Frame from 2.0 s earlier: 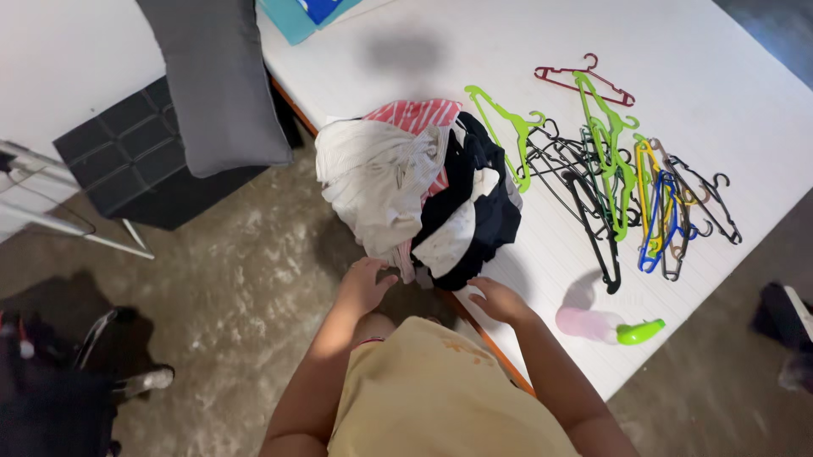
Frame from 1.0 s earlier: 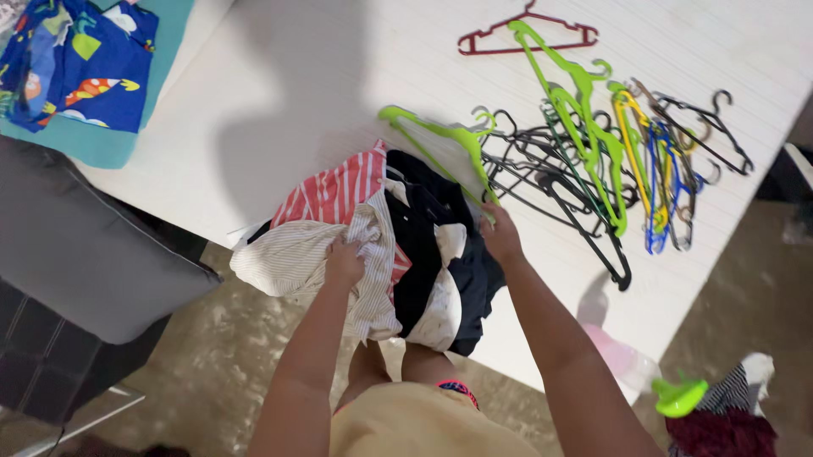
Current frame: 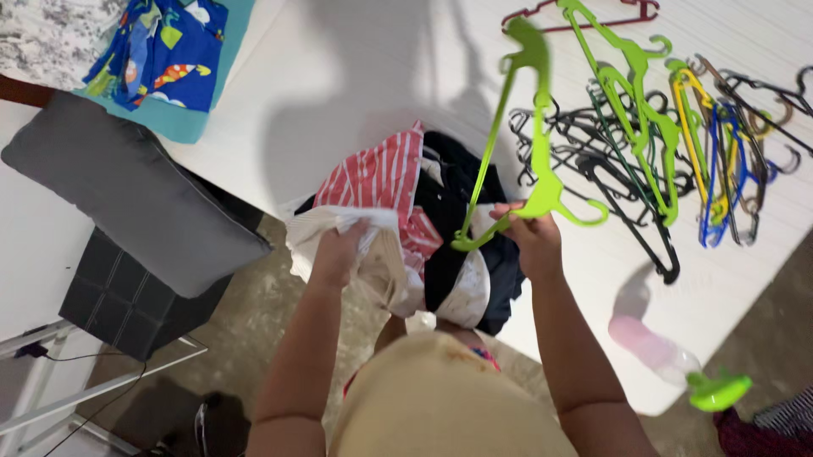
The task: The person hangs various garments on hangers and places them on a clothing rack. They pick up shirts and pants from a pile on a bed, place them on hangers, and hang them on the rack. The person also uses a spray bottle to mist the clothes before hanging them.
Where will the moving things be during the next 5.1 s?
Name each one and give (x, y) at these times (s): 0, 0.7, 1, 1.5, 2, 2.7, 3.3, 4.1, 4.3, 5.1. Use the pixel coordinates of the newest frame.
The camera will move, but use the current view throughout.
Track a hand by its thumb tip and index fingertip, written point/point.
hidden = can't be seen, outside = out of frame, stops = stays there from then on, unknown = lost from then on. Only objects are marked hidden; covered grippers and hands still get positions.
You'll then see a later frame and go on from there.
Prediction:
cream striped shirt: (362, 260) (329, 436) (325, 414) (336, 397) outside outside outside outside outside outside
lime green hanger: (521, 159) (470, 270) (442, 260) (423, 268) (476, 308) (489, 302) (447, 302) (451, 300) (487, 268) (525, 248)
left hand: (366, 220)/(371, 219) (367, 343)/(383, 342) (301, 325)/(299, 328) (265, 303)/(268, 293) outside (305, 408)/(304, 391) (288, 377)/(290, 364) (307, 420)/(330, 411) (260, 440)/(228, 448) (405, 427)/(419, 394)
right hand: (514, 216)/(516, 208) (440, 331)/(431, 329) (454, 341)/(450, 332) (459, 361)/(462, 352) (492, 418)/(496, 410) outside outside outside outside (578, 441)/(590, 423)

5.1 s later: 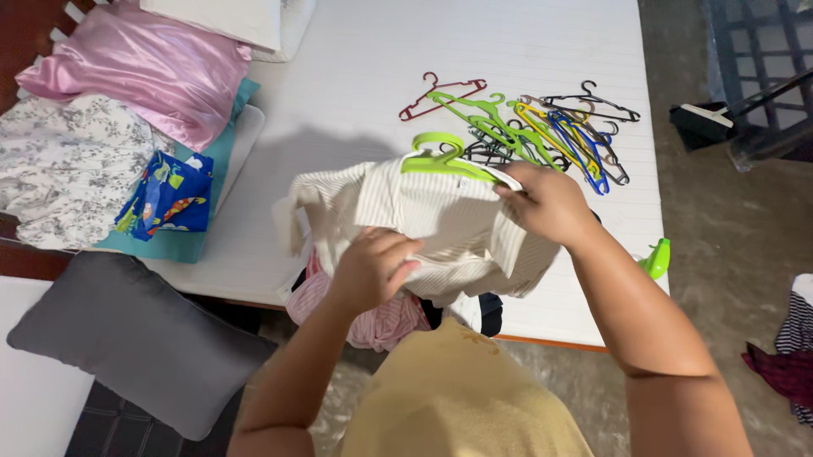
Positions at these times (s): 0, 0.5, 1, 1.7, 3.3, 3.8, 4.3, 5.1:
cream striped shirt: (426, 228) (428, 241) (420, 252) (412, 259) hidden hidden (382, 121) outside
lime green hanger: (447, 165) (455, 177) (473, 170) (353, 209) hidden hidden (363, 1) outside
pink spray bottle with green head: (653, 261) (653, 261) (653, 261) (653, 261) (569, 202) (486, 244) (580, 290) outside
left hand: (413, 269)/(414, 249) (340, 199)/(333, 193) (327, 219)/(337, 201) (335, 216)/(325, 208) unknown
right hand: (495, 189)/(497, 181) (540, 167)/(521, 150) (491, 178)/(505, 176) (507, 256)/(525, 233) (572, 192)/(578, 169) (477, 254)/(465, 234) (575, 289)/(581, 266) outside/(772, 454)

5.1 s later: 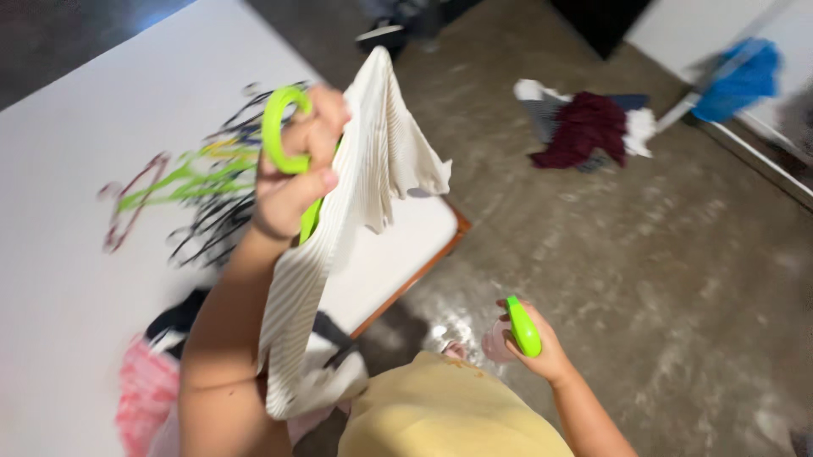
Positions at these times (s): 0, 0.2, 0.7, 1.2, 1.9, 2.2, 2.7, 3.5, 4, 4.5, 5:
cream striped shirt: (349, 209) (431, 192) (483, 177) (531, 85) outside outside outside outside outside hidden hidden
lime green hanger: (305, 184) (423, 153) (463, 123) (554, 39) outside outside outside outside outside hidden hidden
pink spray bottle with green head: (511, 335) (559, 318) (580, 295) (655, 217) outside outside outside outside outside (769, 84) (645, 148)
left hand: (330, 189)/(311, 177) (409, 169)/(398, 166) (442, 93)/(452, 109) (568, 7)/(566, 25) outside outside outside outside (724, 108)/(699, 109) (619, 208)/(602, 220) (685, 263)/(676, 278)
right hand: (504, 337)/(504, 305) (546, 321)/(555, 289) (577, 288)/(595, 265) (672, 205)/(702, 190) outside outside outside outside outside (766, 93)/(748, 76) (639, 149)/(617, 144)

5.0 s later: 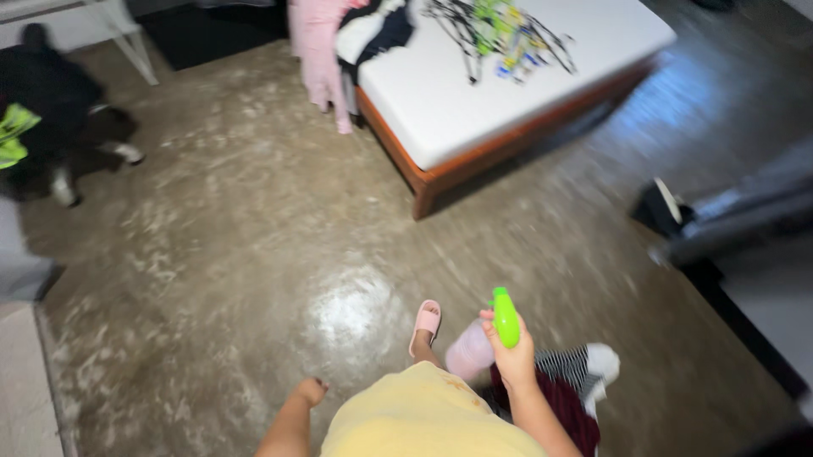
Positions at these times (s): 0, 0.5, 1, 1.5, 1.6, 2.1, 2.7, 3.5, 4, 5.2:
pink spray bottle with green head: (486, 336) (448, 194) (383, 77) (330, 16) (330, 11) outside (401, 15) (409, 31) stops
light pink striped shirt: (320, 51) (320, 51) (320, 51) (320, 51) (320, 51) (320, 51) (305, 50) (262, 52) (320, 52) (335, 91)
dark green hanger: hidden hidden hidden hidden hidden (460, 33) (460, 33) (460, 33) (460, 33) outside
left hand: (346, 375)/(333, 373) (329, 231)/(320, 233) (270, 185)/(258, 203) (250, 24)/(247, 32) (265, 22)/(262, 30) (291, 3)/(288, 12) outside outside outside outside
right hand: (486, 323)/(496, 306) (435, 191)/(443, 165) (381, 56)/(384, 47) (321, 5)/outside (322, 2)/outside outside (404, 1)/(421, 5) outside (452, 53)/(471, 58) outside

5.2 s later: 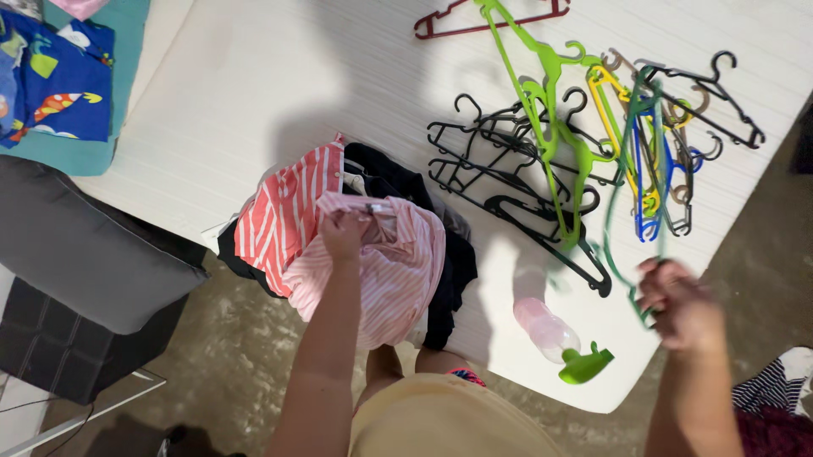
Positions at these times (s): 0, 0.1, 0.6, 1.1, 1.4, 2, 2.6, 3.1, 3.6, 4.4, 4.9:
light pink striped shirt: (379, 269) (382, 265) (370, 305) (369, 364) (353, 371) (337, 397) (451, 428) outside outside outside outside
dark green hanger: (629, 203) (578, 307) (410, 392) (512, 332) (529, 416) (446, 381) outside outside outside outside outside
left hand: (359, 212)/(343, 211) (347, 213)/(328, 214) (299, 293)/(294, 281) (309, 392)/(308, 378) (279, 420)/(275, 406) outside outside outside outside outside outside
right hand: (653, 266)/(635, 274) (588, 320)/(571, 319) (487, 417)/(471, 403) (523, 410)/(509, 402) outside (467, 422)/(465, 381) outside outside outside outside outside

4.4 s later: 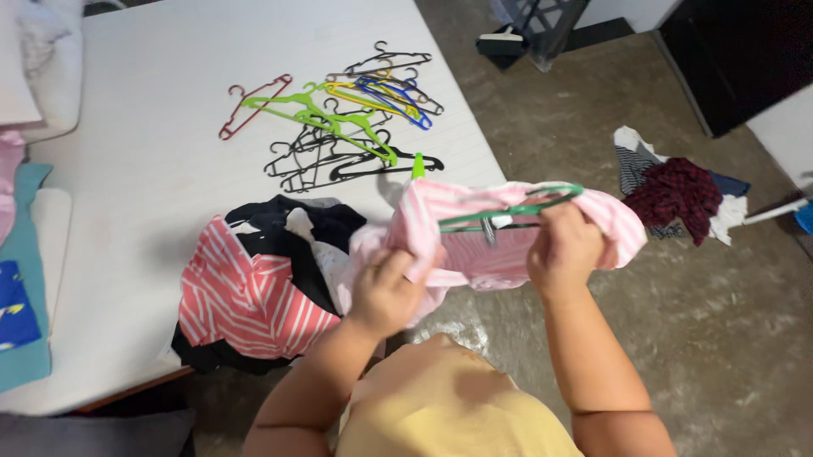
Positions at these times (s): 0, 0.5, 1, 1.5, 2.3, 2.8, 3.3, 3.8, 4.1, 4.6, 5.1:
light pink striped shirt: (476, 241) (471, 250) (488, 243) (581, 248) (704, 177) (762, 136) outside outside outside outside outside
dark green hanger: (508, 211) (505, 215) (526, 196) (641, 218) outside outside outside outside outside outside outside
left hand: (425, 270)/(428, 260) (400, 280)/(406, 264) (447, 190)/(458, 176) (557, 182)/(572, 172) (759, 85)/(779, 68) outside/(808, 65) outside outside outside outside outside
right hand: (532, 225)/(516, 209) (552, 224)/(544, 215) (619, 261)/(625, 254) (684, 283)/(695, 279) outside outside outside outside outside outside outside

